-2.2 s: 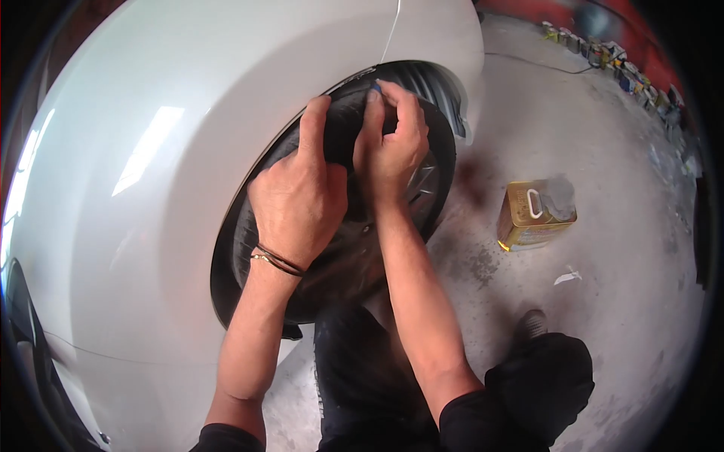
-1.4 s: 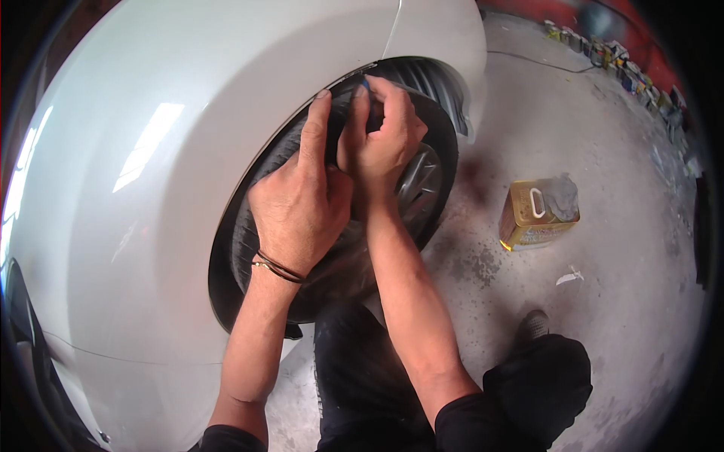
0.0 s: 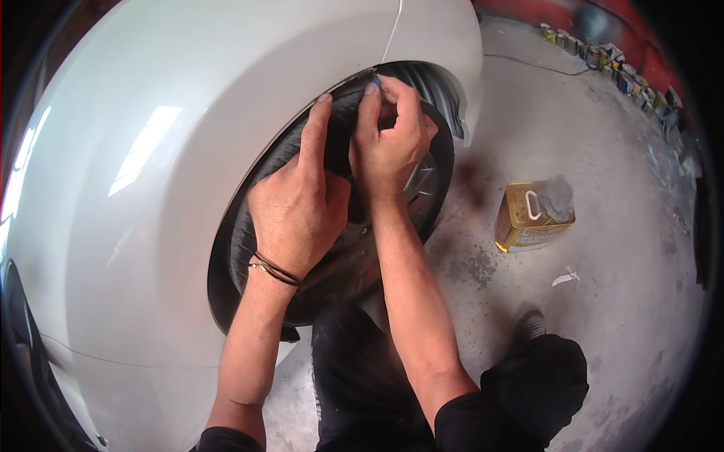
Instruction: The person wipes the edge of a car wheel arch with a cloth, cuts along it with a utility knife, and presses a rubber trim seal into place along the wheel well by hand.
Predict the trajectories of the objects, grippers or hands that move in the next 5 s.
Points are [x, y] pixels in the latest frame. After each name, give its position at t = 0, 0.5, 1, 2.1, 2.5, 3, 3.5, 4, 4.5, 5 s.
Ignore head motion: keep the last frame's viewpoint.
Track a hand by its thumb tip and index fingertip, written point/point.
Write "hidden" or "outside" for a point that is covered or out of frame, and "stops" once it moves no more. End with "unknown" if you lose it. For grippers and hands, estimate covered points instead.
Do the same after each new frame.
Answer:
small blue utility knife: [377, 81] [380, 81] [371, 82] [370, 88] [385, 87] [377, 84] [374, 86] [378, 84] [376, 80] [401, 93]
left hand: [319, 181]/[321, 101] [319, 180]/[322, 100] [319, 181]/[322, 101] [332, 189]/[324, 108] [342, 218]/[334, 140] [299, 206]/[294, 122] [293, 198]/[296, 117] [281, 202]/[297, 115] [294, 191]/[292, 123] [291, 197]/[294, 123]
right hand: [369, 92]/[377, 81] [376, 87]/[382, 83] [373, 84]/[378, 78] [370, 92]/[374, 83] [381, 93]/[389, 84] [372, 92]/[381, 81] [369, 94]/[376, 81] [371, 90]/[380, 79] [370, 86]/[380, 74] [398, 109]/[397, 89]

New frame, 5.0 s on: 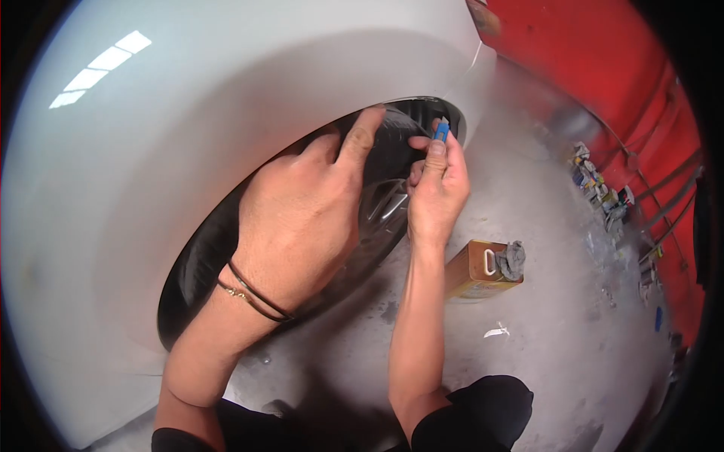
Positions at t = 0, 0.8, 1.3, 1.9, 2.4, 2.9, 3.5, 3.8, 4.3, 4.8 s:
small blue utility knife: [441, 131] [422, 120] [419, 111] [417, 111] [424, 110] [421, 116] [430, 111] [414, 110] [432, 118] [439, 113]
left hand: [326, 187]/[378, 110] [314, 186]/[379, 104] [314, 189]/[379, 106] [317, 191]/[381, 107] [316, 189]/[378, 104] [319, 188]/[384, 108] [310, 193]/[385, 106] [311, 190]/[389, 105] [316, 188]/[384, 106] [308, 195]/[387, 107]
right hand: [436, 144]/[434, 126] [418, 128]/[428, 108] [418, 118]/[426, 108] [417, 119]/[426, 108] [423, 117]/[430, 106] [421, 123]/[431, 113] [428, 117]/[436, 111] [408, 114]/[419, 105] [426, 120]/[434, 114] [435, 121]/[442, 117]

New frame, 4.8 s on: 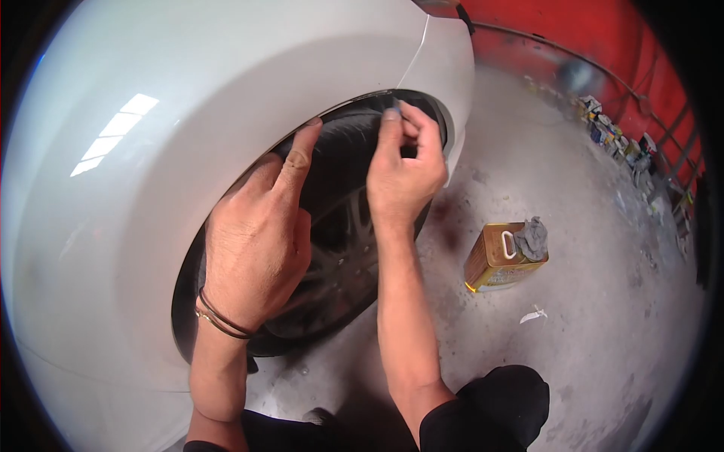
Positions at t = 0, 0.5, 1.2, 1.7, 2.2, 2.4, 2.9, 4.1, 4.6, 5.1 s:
small blue utility knife: [395, 105] [389, 104] [389, 104] [386, 103] [345, 116] [385, 114] [362, 115] [353, 125] [318, 125] [363, 116]
left hand: [272, 220]/[317, 121] [281, 210]/[313, 126] [281, 213]/[315, 129] [272, 219]/[318, 122] [285, 202]/[311, 126] [276, 218]/[312, 125] [274, 222]/[294, 134] [260, 232]/[275, 144] [256, 224]/[274, 146] [250, 244]/[264, 155]
right hand: [392, 115]/[401, 107] [383, 111]/[393, 103] [388, 109]/[395, 105] [382, 109]/[391, 105] [351, 122]/[362, 111] [378, 122]/[388, 112] [356, 119]/[366, 108] [346, 135]/[354, 122] [319, 135]/[323, 121] [355, 125]/[362, 114]

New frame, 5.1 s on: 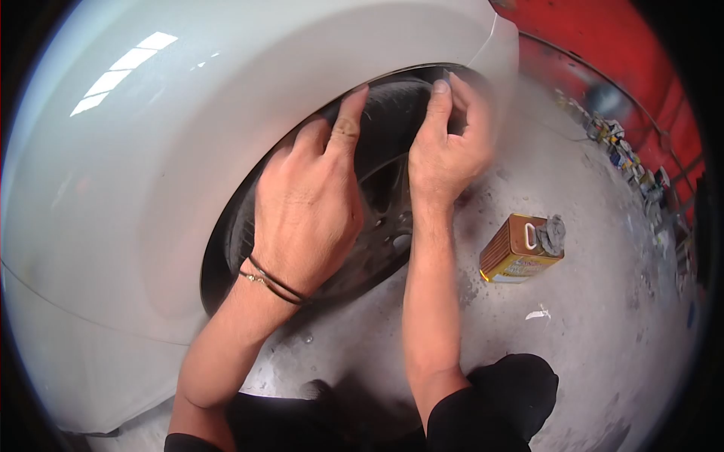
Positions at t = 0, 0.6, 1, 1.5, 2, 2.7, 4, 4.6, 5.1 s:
small blue utility knife: [446, 80] [404, 79] [422, 80] [440, 81] [440, 80] [441, 77] [422, 77] [408, 78] [412, 81]
left hand: [323, 172]/[364, 84] [316, 164]/[357, 90] [313, 170]/[346, 88] [291, 170]/[346, 90] [287, 173]/[347, 89] [285, 175]/[344, 90] [298, 184]/[350, 90] [287, 177]/[351, 89] [290, 181]/[349, 89]
right hand: [437, 86]/[445, 78] [401, 88]/[410, 74] [363, 101]/[368, 86] [433, 88]/[442, 78] [431, 84]/[443, 75] [433, 83]/[445, 75] [418, 81]/[428, 73] [402, 84]/[414, 73] [407, 86]/[419, 75]

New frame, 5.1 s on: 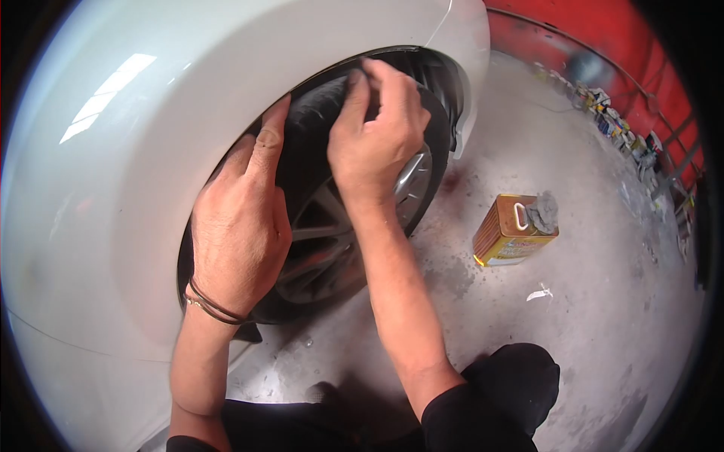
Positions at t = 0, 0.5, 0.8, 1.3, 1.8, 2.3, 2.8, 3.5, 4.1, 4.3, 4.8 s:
small blue utility knife: [360, 70] [361, 71] [364, 70] [370, 67] [349, 76] [355, 70] [377, 70] [342, 80] [309, 92] [341, 76] [317, 86]
right hand: [355, 76]/[366, 63] [356, 78]/[365, 64] [362, 78]/[370, 67] [363, 75]/[372, 62] [345, 82]/[352, 69] [352, 75]/[362, 63] [370, 78]/[380, 68] [310, 99]/[312, 87] [308, 102]/[314, 89] [336, 87]/[344, 72] [318, 96]/[323, 86]

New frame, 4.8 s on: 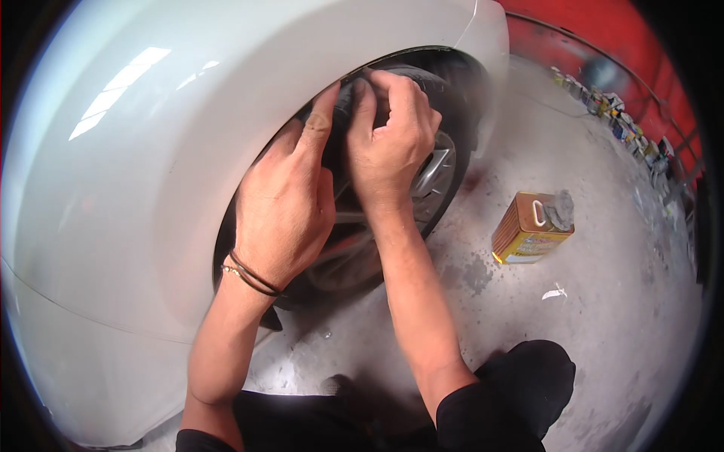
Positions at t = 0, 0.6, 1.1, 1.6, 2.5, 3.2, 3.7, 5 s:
small blue utility knife: [363, 77] [394, 71] [404, 65] [425, 64] [410, 62] [435, 69] [435, 59] [425, 57]
left hand: [292, 172]/[339, 74] [293, 178]/[340, 77] [294, 183]/[342, 76] [292, 185]/[341, 78] [292, 188]/[340, 77] [289, 185]/[346, 81] [299, 187]/[339, 77] [298, 188]/[339, 77]
right hand: [362, 86]/[369, 77] [391, 77]/[398, 68] [400, 70]/[409, 60] [417, 70]/[426, 64] [405, 68]/[412, 60] [429, 73]/[439, 69] [429, 61]/[438, 57] [422, 64]/[430, 55]

